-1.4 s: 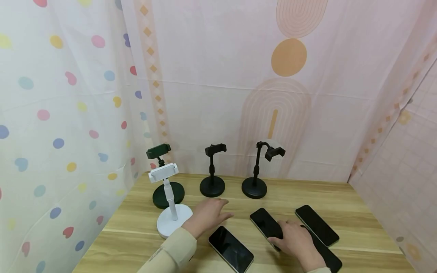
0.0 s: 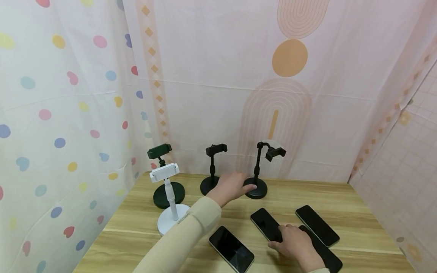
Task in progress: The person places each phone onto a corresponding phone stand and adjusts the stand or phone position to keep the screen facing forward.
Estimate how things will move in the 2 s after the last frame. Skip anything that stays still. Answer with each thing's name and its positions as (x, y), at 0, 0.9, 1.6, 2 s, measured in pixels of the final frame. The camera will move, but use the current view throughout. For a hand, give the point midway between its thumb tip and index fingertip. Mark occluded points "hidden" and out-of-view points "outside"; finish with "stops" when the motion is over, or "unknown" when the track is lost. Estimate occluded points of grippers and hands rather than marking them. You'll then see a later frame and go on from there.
left hand: (242, 182) (256, 161) (260, 157) (260, 156)

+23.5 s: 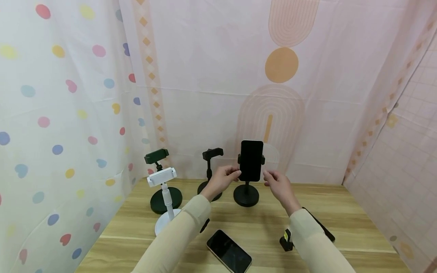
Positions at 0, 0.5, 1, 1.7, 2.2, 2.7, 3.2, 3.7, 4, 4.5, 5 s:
left hand: (231, 172) (229, 178) (227, 184) (220, 197) (213, 200) (208, 200) (206, 189) (202, 178) (202, 171) stops
right hand: (254, 171) (254, 181) (255, 192) (253, 209) (252, 220) (254, 235) (254, 240) stops

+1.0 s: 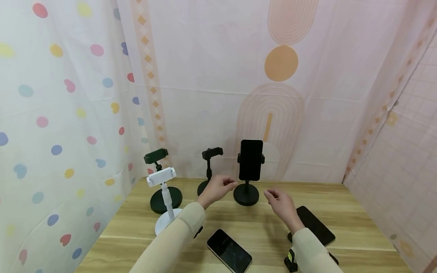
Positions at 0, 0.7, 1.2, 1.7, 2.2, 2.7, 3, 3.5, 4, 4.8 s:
short black phone stand: (209, 173) (209, 173) (209, 173) (209, 173) (209, 173) (209, 173) (209, 173) (210, 172) (210, 174) (215, 179)
left hand: (227, 184) (220, 196) (213, 199) (208, 200) (206, 189) (202, 178) (201, 171) (202, 166) (203, 168) (207, 170)
right hand: (255, 191) (253, 209) (252, 219) (254, 234) (254, 239) stops

